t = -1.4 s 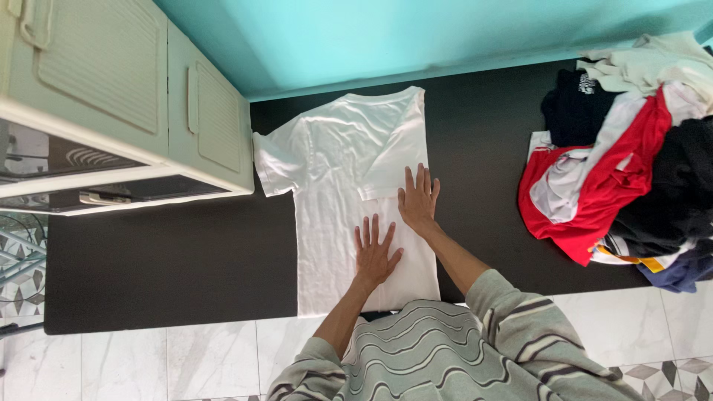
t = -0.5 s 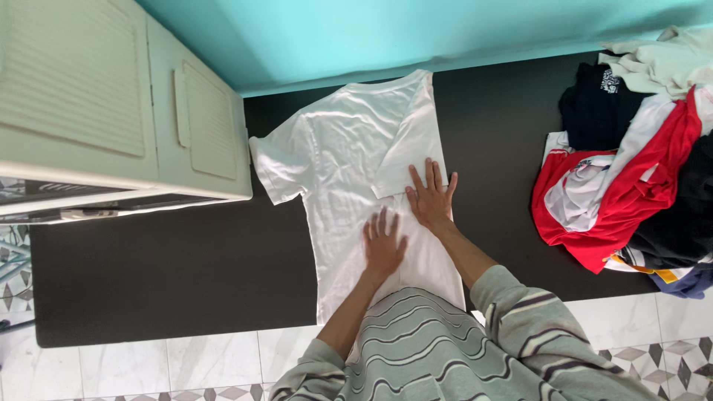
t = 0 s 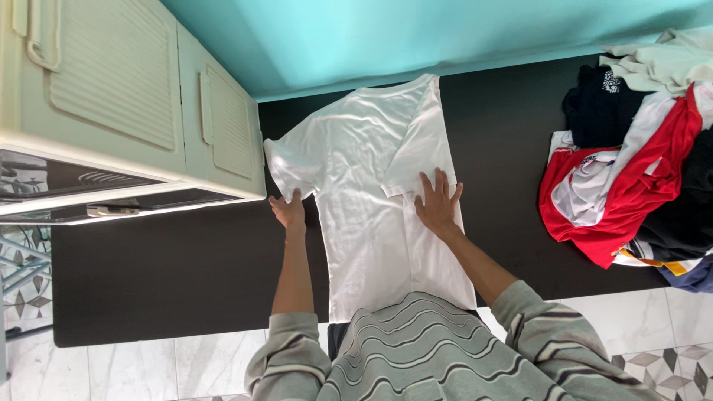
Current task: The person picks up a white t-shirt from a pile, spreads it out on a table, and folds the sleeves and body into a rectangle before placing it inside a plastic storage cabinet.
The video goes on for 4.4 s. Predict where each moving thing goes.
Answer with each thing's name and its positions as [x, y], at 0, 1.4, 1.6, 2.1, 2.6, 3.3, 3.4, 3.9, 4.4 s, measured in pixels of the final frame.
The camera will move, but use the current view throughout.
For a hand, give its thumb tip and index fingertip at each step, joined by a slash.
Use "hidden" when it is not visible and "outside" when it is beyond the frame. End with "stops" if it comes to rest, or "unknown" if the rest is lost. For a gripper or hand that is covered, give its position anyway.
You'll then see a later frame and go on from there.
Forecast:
white t-shirt: [381, 198] [391, 194] [395, 193] [410, 195] [407, 197] [414, 203] [412, 200] [410, 202] [409, 209]
left hand: [298, 187]/[271, 193] [338, 237]/[322, 223] [345, 229]/[341, 232] [397, 241]/[388, 222] [370, 286]/[357, 274] [427, 317]/[426, 302] [428, 314]/[427, 307] [391, 305]/[384, 300] [397, 334]/[386, 322]
right hand: [418, 198]/[423, 174] [369, 157]/[366, 151] [378, 147]/[373, 141] [441, 158]/[454, 146] [436, 216]/[437, 207] [427, 293]/[422, 293] [423, 297]/[426, 287] [427, 310]/[424, 304] [435, 319]/[432, 314]

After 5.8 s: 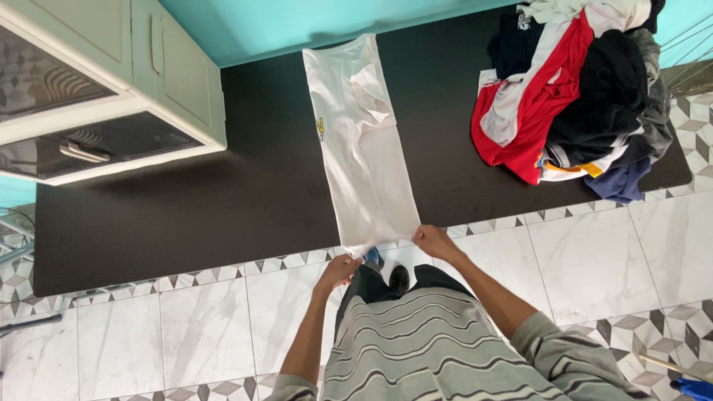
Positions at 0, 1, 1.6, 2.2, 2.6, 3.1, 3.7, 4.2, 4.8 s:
white t-shirt: [360, 141] [364, 133] [364, 130] [365, 132] [369, 133] [369, 134] [370, 133] [371, 138] [367, 128]
left hand: [361, 258]/[353, 270] [334, 110]/[330, 105] [332, 93]/[335, 77] [330, 84]/[330, 76] [329, 78]/[317, 75] [334, 102]/[329, 87] [339, 101]/[330, 83] [327, 107]/[332, 83] [319, 90]/[326, 83]
right hand: [414, 238]/[420, 241] [374, 86]/[379, 78] [361, 89]/[365, 88] [394, 78]/[398, 71] [405, 75]/[414, 65] [407, 120]/[415, 115] [378, 120]/[376, 101] [401, 91]/[407, 73] [359, 113]/[353, 106]

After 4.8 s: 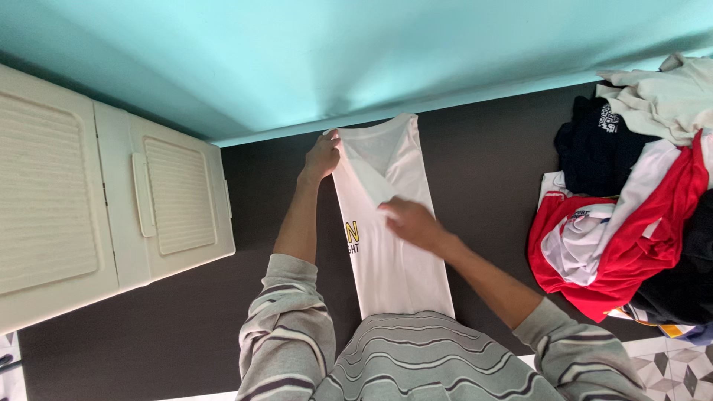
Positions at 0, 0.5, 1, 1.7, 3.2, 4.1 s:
white t-shirt: [392, 217] [391, 219] [391, 220] [392, 219] [389, 242] [385, 238]
left hand: [333, 149]/[340, 138] [341, 156]/[330, 142] [361, 165]/[341, 144] [396, 257]/[382, 233] [378, 320]/[364, 297] [369, 354]/[347, 344]
right hand: [389, 221]/[381, 209] [359, 258]/[356, 243] [374, 225]/[374, 201] [401, 264]/[402, 238] [428, 308]/[431, 284] [441, 347]/[446, 337]

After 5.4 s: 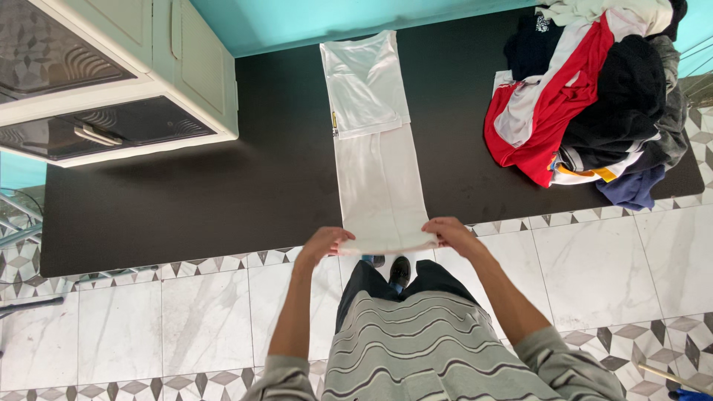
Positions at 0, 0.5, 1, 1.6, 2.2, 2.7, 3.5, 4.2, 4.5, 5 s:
left hand: [345, 237]/[351, 240] [343, 215]/[340, 217] [348, 220]/[348, 220] [383, 214]/[373, 193] [363, 217]/[344, 197] [356, 242]/[355, 231] [345, 204]/[343, 207] [346, 193]/[343, 189] [354, 202]/[345, 199] [350, 188]/[341, 186]
right hand: [426, 226]/[422, 230] [429, 205]/[429, 204] [421, 212]/[427, 205] [391, 216]/[387, 194] [418, 217]/[422, 195] [422, 236]/[417, 223] [418, 190]/[419, 188] [419, 194]/[419, 190] [419, 193]/[426, 180] [419, 174]/[428, 169]

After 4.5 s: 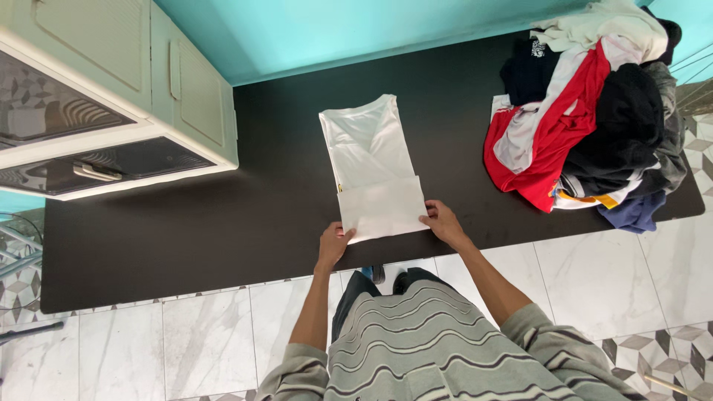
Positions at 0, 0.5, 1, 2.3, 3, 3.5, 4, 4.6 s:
white t-shirt: [373, 170] [374, 167] [372, 168] [373, 173] [376, 181] stops
left hand: [354, 229]/[346, 224] [350, 214]/[340, 211] [347, 205]/[338, 200] [349, 227]/[345, 225] [346, 232]/[346, 237] [348, 239]/[336, 230] [350, 238]/[347, 246] [356, 263]/[348, 232]
right hand: [420, 217]/[426, 203] [419, 198]/[428, 190] [417, 191]/[422, 183] [419, 215]/[427, 200] [423, 224]/[426, 216] [420, 229]/[418, 216] [425, 226]/[428, 226] [426, 248]/[422, 227]

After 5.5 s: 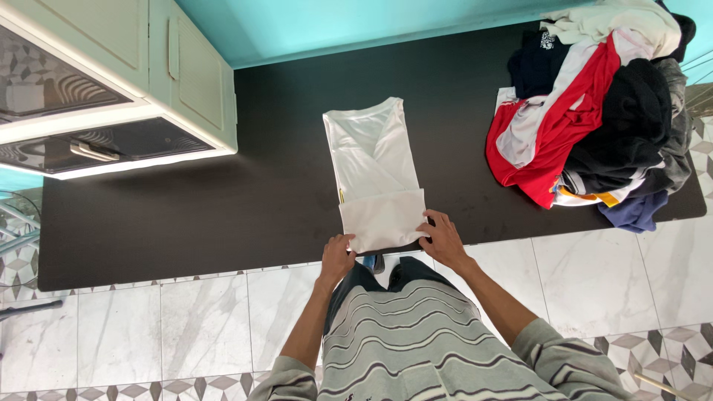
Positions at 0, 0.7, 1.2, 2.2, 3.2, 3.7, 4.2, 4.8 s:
white t-shirt: [375, 176] [375, 175] [374, 173] [376, 175] [376, 165] [377, 169] [377, 166] [375, 158]
left hand: [354, 252]/[355, 236] [353, 215]/[348, 215] [346, 203]/[342, 209] [347, 210]/[343, 212] [344, 173]/[339, 165] [346, 169]/[341, 174] [338, 150]/[334, 151] [378, 161]/[361, 141]
right hand: [423, 240]/[420, 232] [412, 205]/[419, 203] [412, 199]/[425, 181] [417, 218]/[423, 212] [411, 165]/[411, 160] [415, 163]/[422, 158] [413, 141]/[415, 144] [377, 153]/[377, 134]

